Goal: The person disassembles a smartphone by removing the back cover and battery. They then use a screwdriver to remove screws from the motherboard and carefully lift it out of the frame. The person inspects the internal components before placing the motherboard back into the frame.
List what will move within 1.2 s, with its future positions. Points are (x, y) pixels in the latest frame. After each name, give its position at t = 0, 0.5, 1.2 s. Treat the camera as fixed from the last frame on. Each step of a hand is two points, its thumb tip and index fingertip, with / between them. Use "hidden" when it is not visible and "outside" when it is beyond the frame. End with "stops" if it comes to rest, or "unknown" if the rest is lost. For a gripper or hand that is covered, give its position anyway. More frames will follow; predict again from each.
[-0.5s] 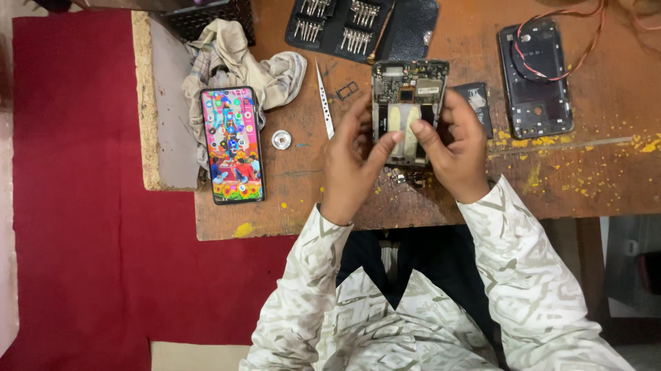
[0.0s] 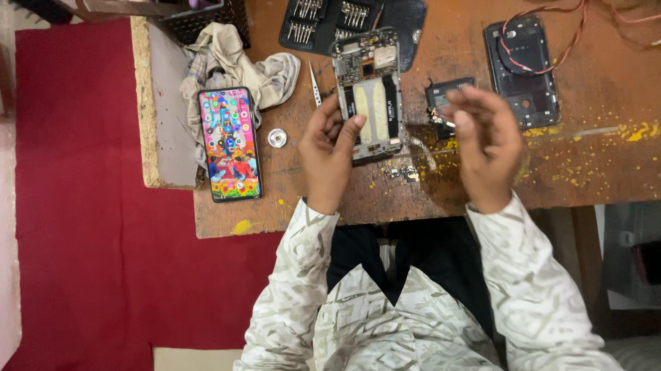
opened smartphone frame with motherboard: (368, 97) (360, 107) (394, 127)
small silver metal shield plate: (444, 120) (458, 126) (458, 126)
left hand: (359, 118)/(344, 92) (353, 120)/(333, 93) (381, 137)/(370, 115)
right hand: (456, 114)/(462, 94) (420, 186)/(426, 163) (417, 206)/(422, 194)

